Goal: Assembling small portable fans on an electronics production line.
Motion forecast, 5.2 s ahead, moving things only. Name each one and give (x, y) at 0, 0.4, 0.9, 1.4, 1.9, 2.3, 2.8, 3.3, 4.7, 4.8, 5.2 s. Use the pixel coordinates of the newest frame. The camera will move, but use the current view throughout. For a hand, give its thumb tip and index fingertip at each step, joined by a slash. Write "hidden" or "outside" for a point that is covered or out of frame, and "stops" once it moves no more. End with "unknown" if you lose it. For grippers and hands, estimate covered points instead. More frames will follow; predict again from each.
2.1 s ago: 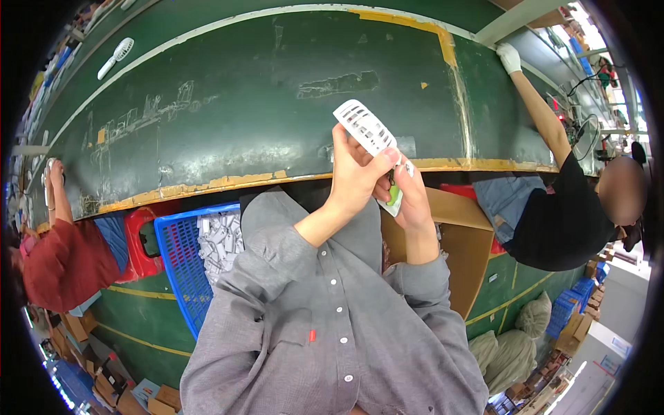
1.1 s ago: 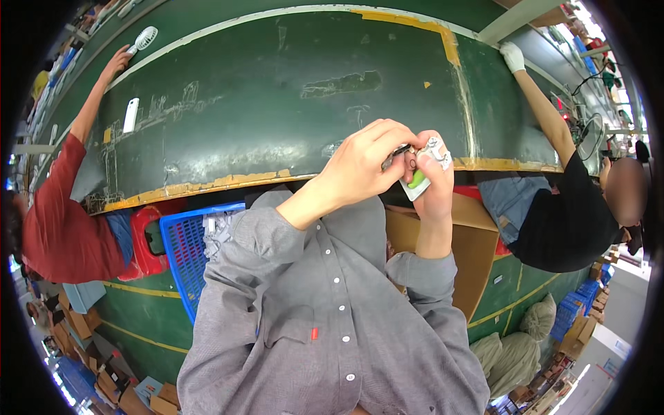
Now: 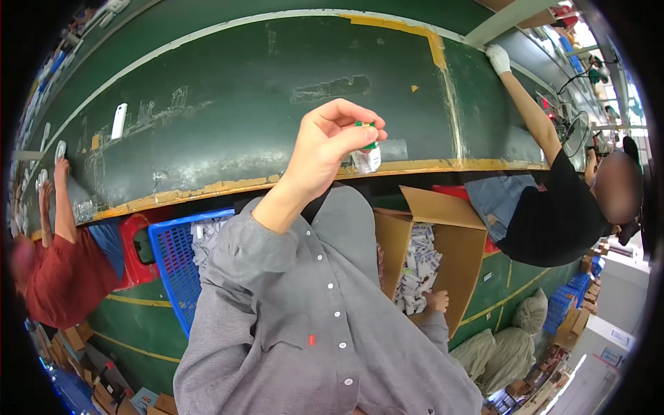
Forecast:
white fan head with wired circuit board: (366, 159) (407, 187) (469, 104) (496, 104) (518, 125) (518, 125) hidden hidden hidden hidden hidden
left hand: (367, 133)/(369, 121) (432, 164)/(433, 153) (288, 88)/(282, 70) (224, 79)/(207, 66) (237, 75)/(218, 63) (221, 75)/(197, 65) (222, 87)/(214, 78) (201, 156)/(198, 151) (210, 151)/(206, 141) (212, 153)/(208, 143) unknown
right hand: (428, 278)/(429, 283) (369, 191)/(412, 158) (461, 106)/(485, 104) (473, 109)/(491, 111) (466, 96)/(479, 90) (400, 85)/(411, 70) (401, 85)/(411, 71) unknown

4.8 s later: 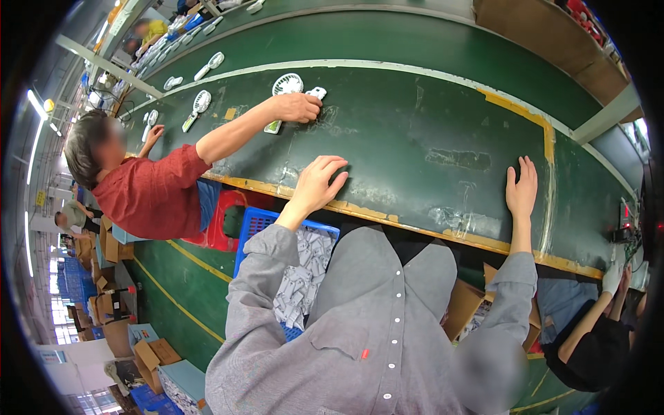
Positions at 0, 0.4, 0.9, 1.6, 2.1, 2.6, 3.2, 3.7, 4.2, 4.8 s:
white fan head with wired circuit board: (287, 86) (287, 86) (287, 88) (483, 158) (497, 209) (470, 204) (464, 198) (504, 238) (496, 245) (485, 253)
white fan handle with green battery: (274, 126) (274, 126) (278, 111) (455, 185) (475, 262) (473, 273) (479, 283) (487, 296) (476, 299) (474, 298)

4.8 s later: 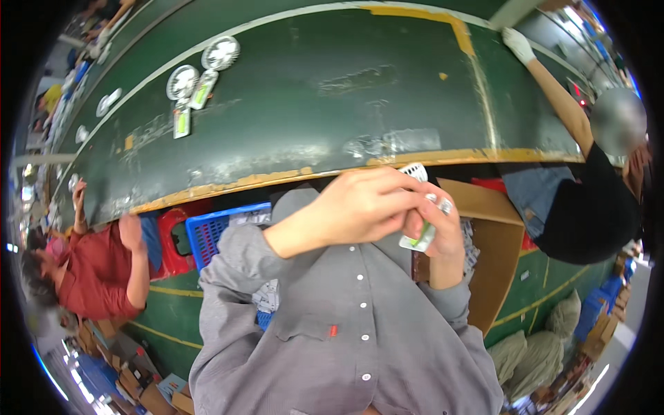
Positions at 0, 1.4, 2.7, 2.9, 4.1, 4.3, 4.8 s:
white fan head with wired circuit board: (413, 172) (447, 136) (526, 105) (526, 105) hidden hidden hidden
white fan head with wired circuit board: (220, 53) (220, 53) (399, 52) (379, 60) (309, 104) (323, 115) (305, 106)
white fan handle with green battery: (203, 90) (203, 90) (419, 91) (409, 91) (331, 56) (354, 70) (355, 143)
left hand: (399, 209)/(423, 200) (400, 94)/(400, 70) (394, 78)/(420, 62) (380, 84)/(390, 73) (301, 100)/(311, 96) (319, 113)/(329, 111) (336, 131)/(333, 125)
right hand: (423, 201)/(412, 200) (447, 144)/(456, 123) (405, 113)/(422, 90) (404, 108)/(416, 89) (403, 78)/(399, 70) (411, 26)/(421, 10) (359, 131)/(368, 118)

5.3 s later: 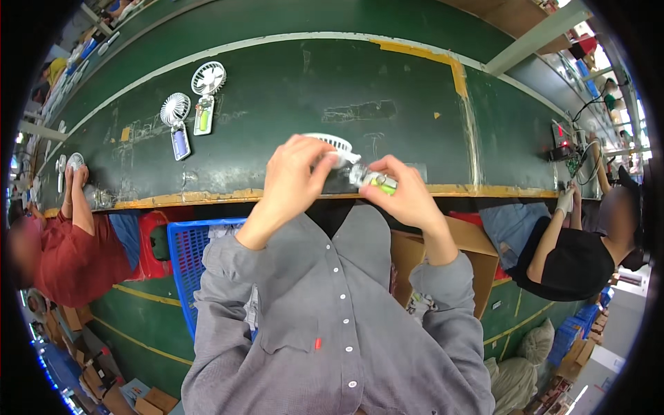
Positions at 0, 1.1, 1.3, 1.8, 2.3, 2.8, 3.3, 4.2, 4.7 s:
white fan head with wired circuit board: (330, 148) (386, 197) (355, 232) (363, 203) (368, 186) (487, 135) stops
white fan handle with green battery: (378, 183) (418, 260) (440, 285) hidden hidden hidden hidden hidden hidden
white fan head with wired circuit board: (209, 78) (209, 78) (209, 78) (209, 78) (209, 78) (209, 78) (209, 78) (363, 89) (332, 122)
white fan handle with green battery: (203, 117) (203, 117) (203, 117) (203, 117) (203, 117) (203, 117) (203, 117) (372, 135) (370, 172)
left hand: (331, 155)/(329, 150) (391, 224)/(402, 216) (362, 195)/(369, 192) (359, 158)/(368, 150) (324, 138)/(324, 111) (256, 177)/(262, 166) (348, 174)/(352, 142) (347, 126)/(364, 103) (364, 154)/(372, 148)
right hand: (365, 190)/(374, 171) (402, 227)/(408, 255) (436, 250)/(435, 277) (427, 271)/(444, 254) (384, 178)/(386, 163) (482, 147)/(499, 145) (437, 210)/(427, 208) (367, 148)/(383, 125) (384, 191)/(385, 175)

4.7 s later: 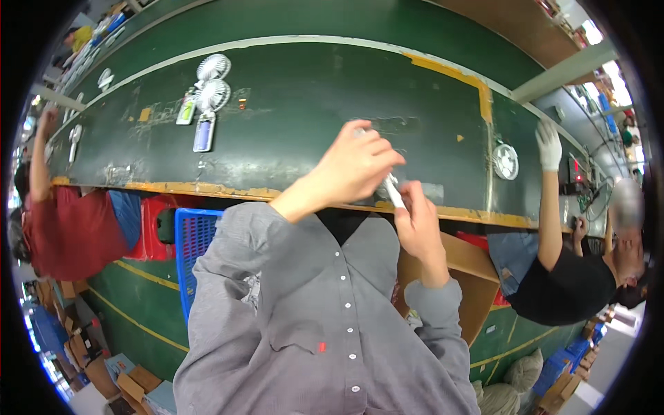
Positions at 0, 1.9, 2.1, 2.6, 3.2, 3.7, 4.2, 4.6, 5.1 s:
white fan head with wired circuit board: (362, 137) (349, 190) (397, 231) (454, 181) (509, 186) (519, 179) stops
white fan head with wired circuit board: (213, 95) (213, 95) (213, 95) (213, 95) (213, 95) (213, 95) (213, 95) (213, 95) (394, 120)
white fan handle with purple battery: (203, 134) (203, 134) (203, 134) (203, 134) (203, 134) (203, 134) (203, 134) (208, 130) (408, 174)
left hand: (387, 170)/(396, 165) (354, 162)/(355, 149) (425, 206)/(428, 201) (291, 123)/(272, 96) (254, 96)/(254, 94) (265, 99)/(270, 94) (384, 167)/(398, 158) (220, 135)/(202, 124) (406, 193)/(405, 163)
right hand: (401, 209)/(403, 193) (444, 298)/(451, 299) (437, 266)/(466, 253) (449, 175)/(456, 162) (505, 182)/(529, 180) (502, 179)/(534, 190) (424, 141)/(403, 128) (452, 86)/(434, 88) (390, 174)/(398, 157)

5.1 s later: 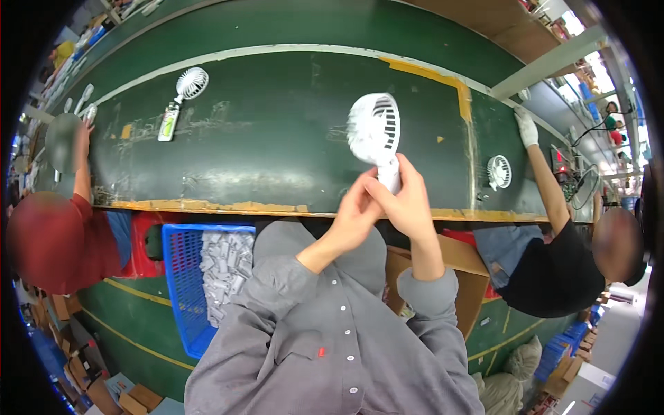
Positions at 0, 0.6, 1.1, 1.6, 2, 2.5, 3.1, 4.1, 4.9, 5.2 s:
white fan head with wired circuit board: (373, 128) (335, 159) (339, 202) (345, 254) (349, 298) (334, 303) (320, 308) (474, 180) (508, 170) (508, 170)
white fan handle with purple battery: (389, 179) (435, 218) (433, 231) (404, 267) (407, 264) (391, 305) hidden hidden hidden hidden
white handheld fan with green battery: (177, 103) (177, 103) (177, 103) (177, 103) (177, 103) (177, 103) (177, 103) (177, 103) (288, 89) (388, 137)
left hand: (388, 198)/(386, 167) (335, 154)/(355, 146) (410, 212)/(425, 184) (384, 235)/(386, 230) (391, 256)/(388, 252) (368, 307)/(357, 312) (341, 318)/(324, 321) (202, 116)/(179, 100) (265, 108)/(260, 99) (368, 162)/(366, 139)
right hand: (371, 180)/(379, 163) (439, 209)/(424, 168) (467, 218)/(426, 194) (404, 239)/(393, 243) (392, 260)/(400, 267) (376, 305)/(374, 306) (447, 295)/(450, 302) (462, 189)/(474, 172) (369, 218)/(372, 202) (413, 216)/(382, 198)

